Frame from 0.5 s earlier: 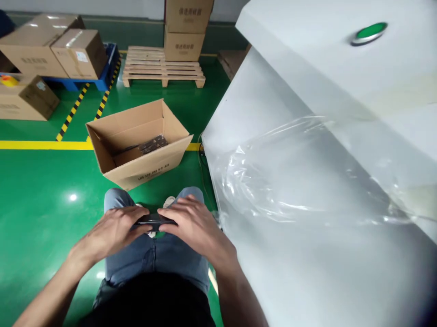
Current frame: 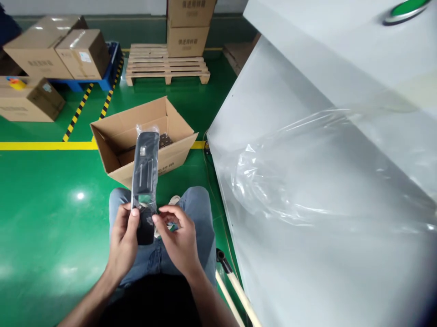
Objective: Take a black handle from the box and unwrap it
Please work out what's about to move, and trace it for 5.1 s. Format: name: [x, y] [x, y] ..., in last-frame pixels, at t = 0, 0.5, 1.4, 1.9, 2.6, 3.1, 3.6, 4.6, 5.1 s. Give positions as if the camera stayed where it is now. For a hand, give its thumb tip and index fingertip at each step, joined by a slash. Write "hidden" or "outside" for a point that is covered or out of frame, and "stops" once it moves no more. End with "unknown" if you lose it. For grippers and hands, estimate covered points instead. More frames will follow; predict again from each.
long black plastic handle: [145, 188] [145, 193] [164, 214] [164, 221] [169, 219] [173, 218] [153, 210] [146, 217] [137, 203]
small clear plastic wrapper: [147, 184] [149, 190] [170, 208] [171, 222] [171, 230] [179, 216] [170, 202] [168, 214] [142, 188]
left hand: [136, 207]/[139, 211] [133, 208]/[140, 215] [151, 224]/[154, 230] [146, 226]/[146, 225] unknown
right hand: [154, 215]/[154, 212] [171, 209]/[166, 216] [190, 186]/[188, 186] [200, 182]/[194, 191] [204, 179]/[203, 187] [207, 179]/[201, 185] [210, 182]/[207, 178] [185, 233]/[178, 211] [181, 217]/[171, 211]

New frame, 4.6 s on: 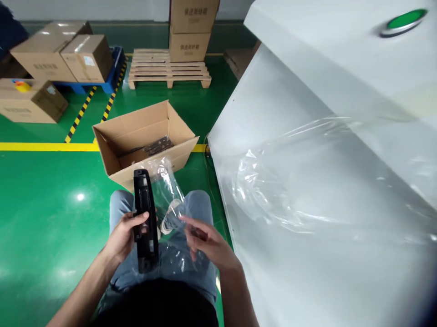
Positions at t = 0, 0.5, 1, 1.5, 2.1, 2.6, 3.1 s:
long black plastic handle: [145, 221] [136, 207] [165, 212] [173, 216] [168, 205] [163, 207] [157, 145]
small clear plastic wrapper: [167, 218] [142, 191] [163, 194] [168, 199] [163, 205] [162, 196] [150, 133]
left hand: [154, 211]/[154, 214] [144, 199]/[142, 199] [118, 228]/[140, 216] [151, 237]/[148, 222] [147, 225]/[144, 215] [146, 220]/[143, 208] [141, 152]/[134, 145]
right hand: [185, 237]/[178, 215] [180, 221]/[171, 215] [192, 201]/[189, 198] [195, 198]/[189, 193] [197, 194]/[190, 194] [193, 192]/[195, 183] [189, 138]/[186, 135]

